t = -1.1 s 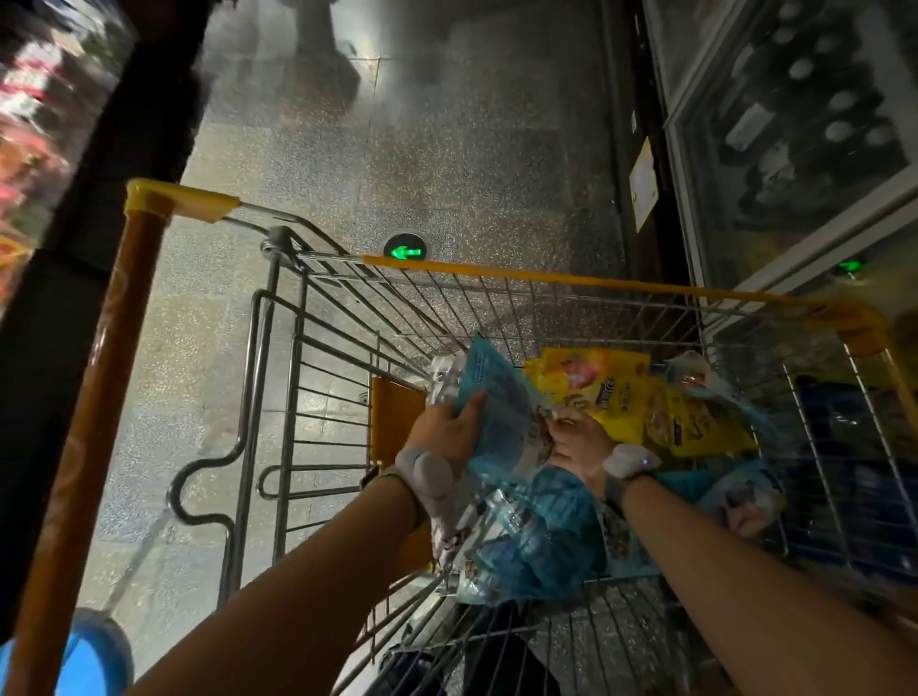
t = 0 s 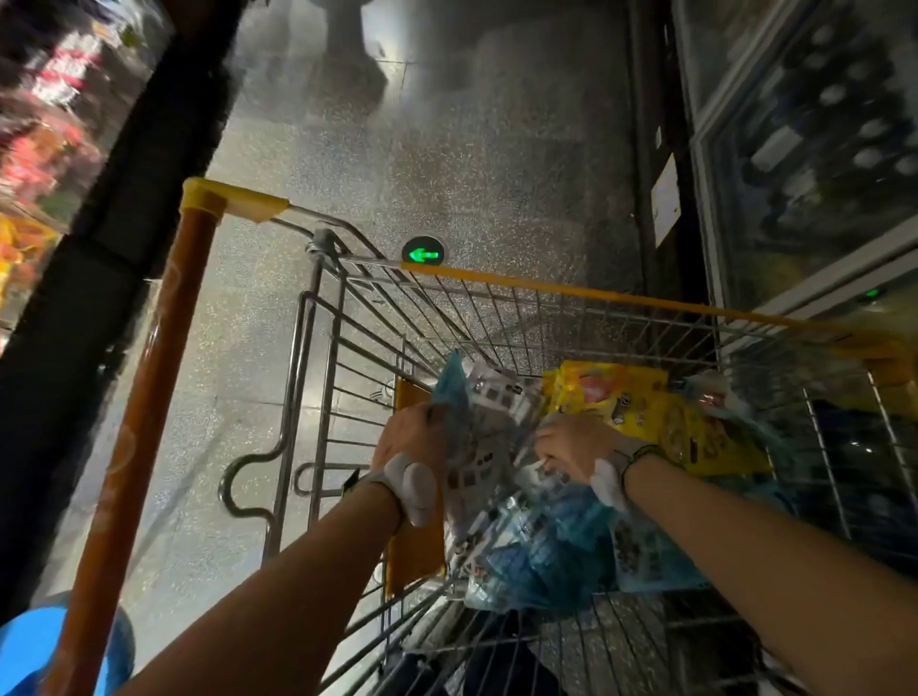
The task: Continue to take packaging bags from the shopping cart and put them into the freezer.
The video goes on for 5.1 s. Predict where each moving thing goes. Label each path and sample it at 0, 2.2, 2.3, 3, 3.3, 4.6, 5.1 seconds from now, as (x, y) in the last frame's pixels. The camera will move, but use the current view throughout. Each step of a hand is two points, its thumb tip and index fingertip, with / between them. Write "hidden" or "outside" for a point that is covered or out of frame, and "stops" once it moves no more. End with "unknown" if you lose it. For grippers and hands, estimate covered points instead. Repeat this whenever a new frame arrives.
light blue cheese stick pouches: (456, 419) (548, 547) (561, 559) (715, 555) outside hidden hidden
left hand: (449, 413)/(445, 421) (570, 453)/(559, 480) (583, 445)/(567, 479) (759, 436)/(749, 375) outside unknown
right hand: (556, 459)/(546, 461) (598, 494)/(602, 507) (605, 493)/(611, 502) (871, 527)/(843, 510) outside unknown

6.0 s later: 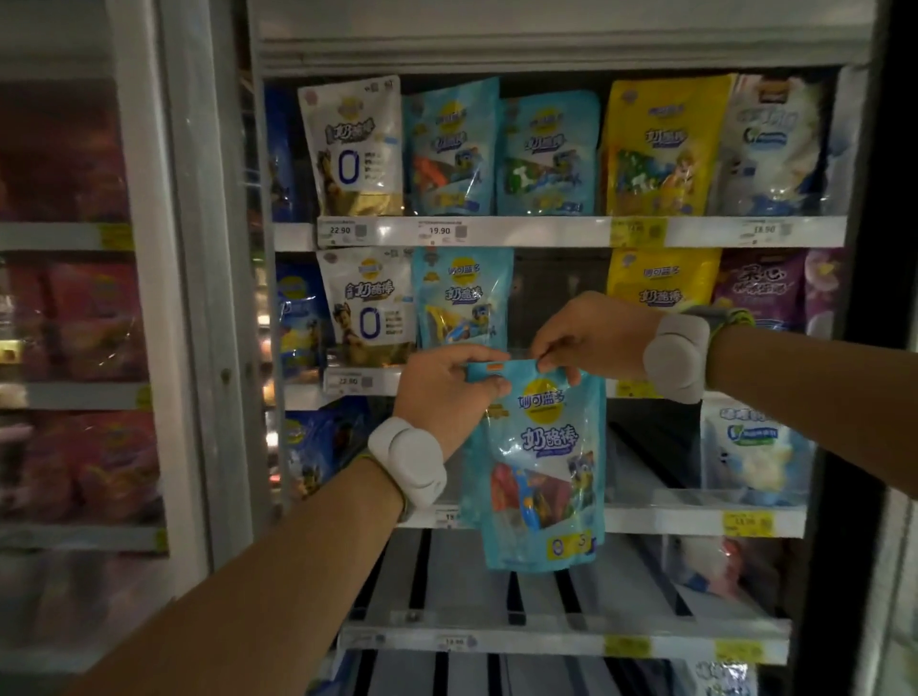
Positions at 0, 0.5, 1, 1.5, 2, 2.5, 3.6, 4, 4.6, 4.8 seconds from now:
light blue cheese stick pouches: (539, 464) (563, 404) (579, 335) (583, 290) (579, 281) (572, 285) (568, 311) (565, 312) stops
left hand: (510, 385)/(511, 357) (545, 335)/(522, 308) (580, 341)/(532, 269) (584, 315)/(546, 254) (579, 308)/(531, 253) (570, 313)/(508, 257) (564, 309)/(532, 260) (558, 311)/(530, 270) (549, 311)/(520, 268) (549, 312)/(507, 266)
right hand: (538, 363)/(538, 372) (565, 310)/(561, 315) (576, 252)/(573, 254) (581, 213)/(579, 213) (584, 210)/(579, 207) (578, 217)/(572, 210) (566, 245)/(566, 247) (559, 240)/(535, 248) (577, 284)/(563, 253) (567, 315)/(554, 288)

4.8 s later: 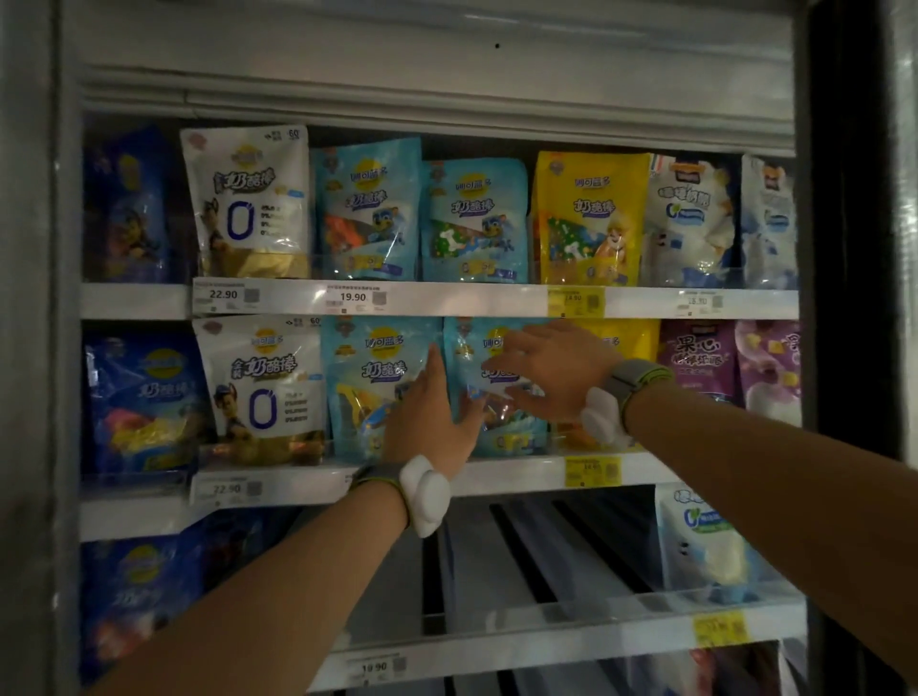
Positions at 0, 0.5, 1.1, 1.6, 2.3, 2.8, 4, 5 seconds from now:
left hand: (485, 392)/(434, 337) (462, 465)/(415, 417) outside/(327, 684) outside unknown
right hand: (506, 395)/(490, 363) (472, 455)/(468, 421) outside/(352, 681) outside unknown

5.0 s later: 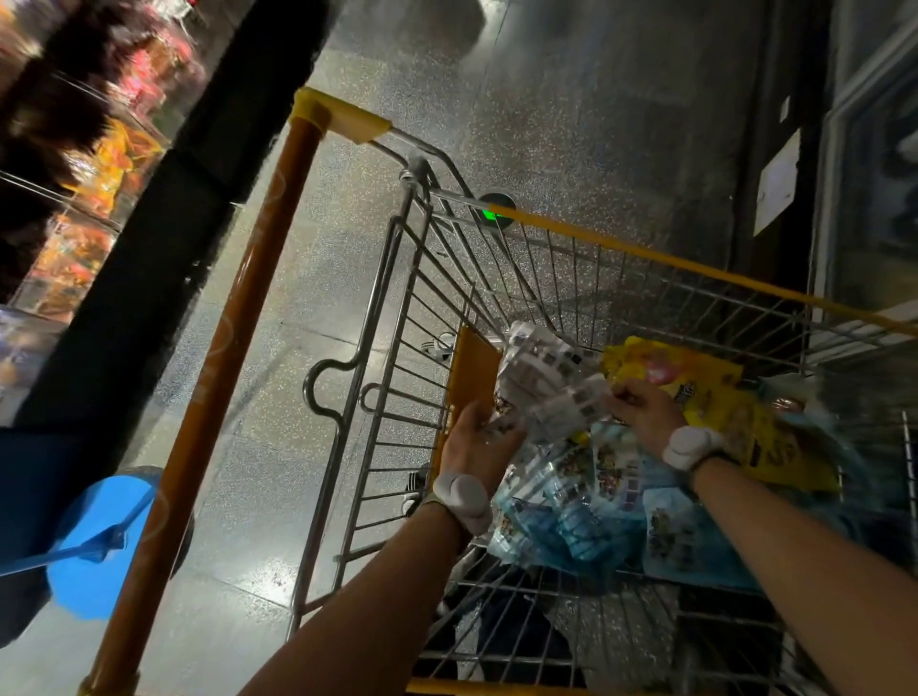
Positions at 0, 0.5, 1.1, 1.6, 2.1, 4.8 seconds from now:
white and gold cheese stick pouch: (556, 410) (555, 431) (542, 435) (538, 421) (540, 405) (571, 452)
left hand: (536, 429)/(497, 401) (537, 403)/(534, 435) (536, 408)/(516, 441) (502, 411)/(492, 432) (499, 423)/(505, 424) (608, 391)/(600, 399)
right hand: (602, 401)/(609, 407) (599, 407)/(597, 407) (594, 414)/(586, 418) (550, 370)/(554, 346) (561, 354)/(573, 367) (634, 448)/(640, 429)

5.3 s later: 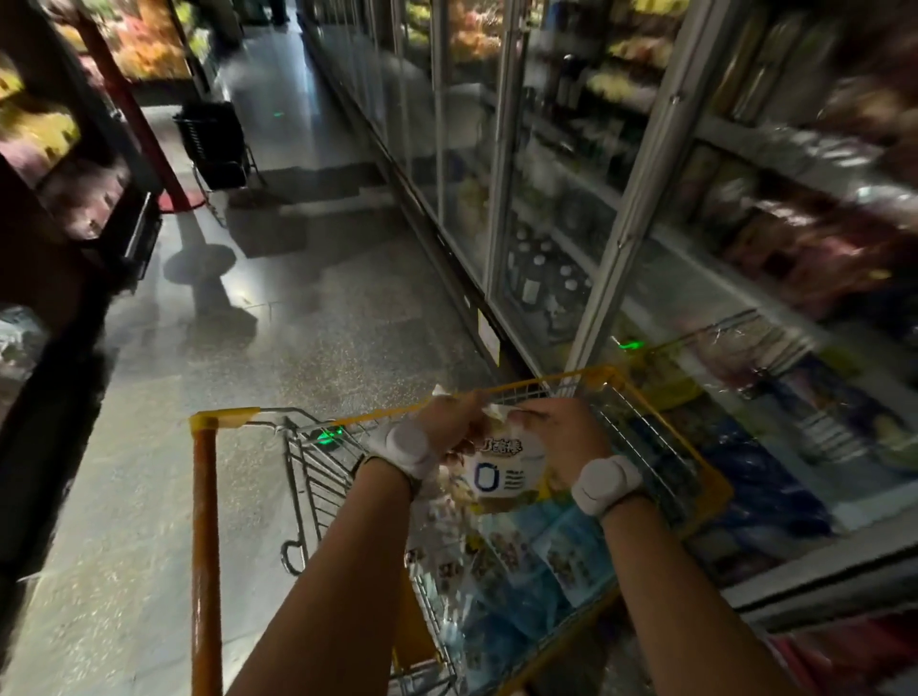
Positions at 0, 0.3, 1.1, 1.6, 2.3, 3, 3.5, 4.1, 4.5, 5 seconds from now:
white and gold cheese stick pouch: (498, 462) (534, 451) (840, 461) outside outside outside outside outside outside outside
left hand: (488, 388)/(486, 430) (500, 359)/(487, 377) (813, 340)/(825, 344) outside outside outside outside outside outside outside
right hand: (510, 410)/(501, 411) (573, 398)/(566, 400) outside outside outside unknown

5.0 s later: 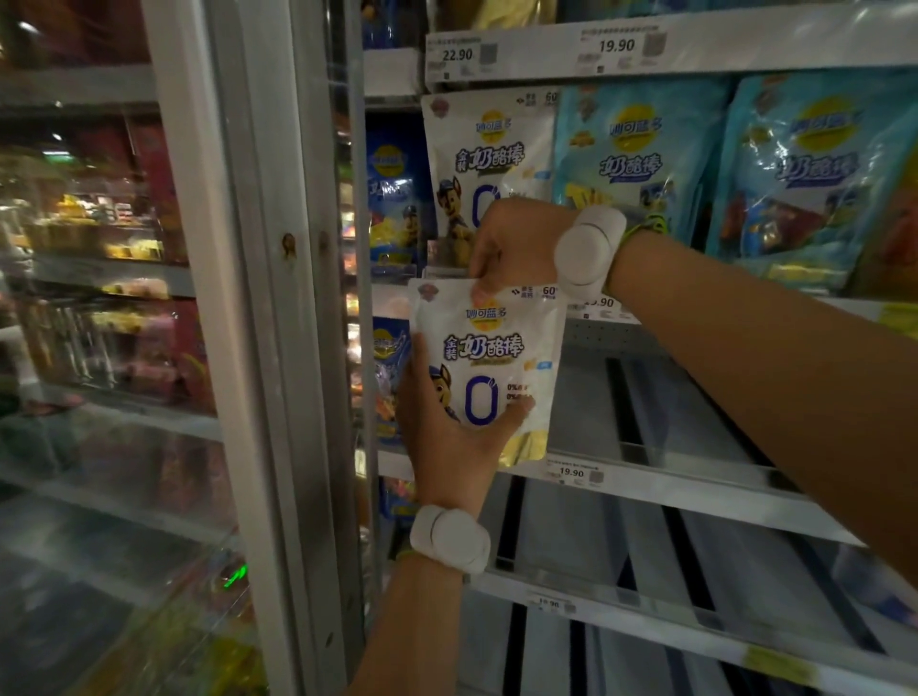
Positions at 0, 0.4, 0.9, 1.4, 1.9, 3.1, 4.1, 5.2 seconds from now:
white and gold cheese stick pouch: (485, 373) (480, 357) (486, 349) (483, 364) (482, 369) (484, 369) (485, 389) (485, 389)
left hand: (530, 400)/(422, 334) (519, 391)/(418, 335) (518, 374)/(429, 323) (515, 383)/(430, 337) (513, 384)/(430, 340) (496, 377)/(469, 347) (446, 553)/(437, 526) outside
right hand: (471, 294)/(467, 280) (469, 286)/(465, 274) (471, 285)/(469, 282) (468, 303)/(468, 302) (485, 311)/(472, 303) (511, 340)/(483, 314) (503, 554)/(491, 528) outside

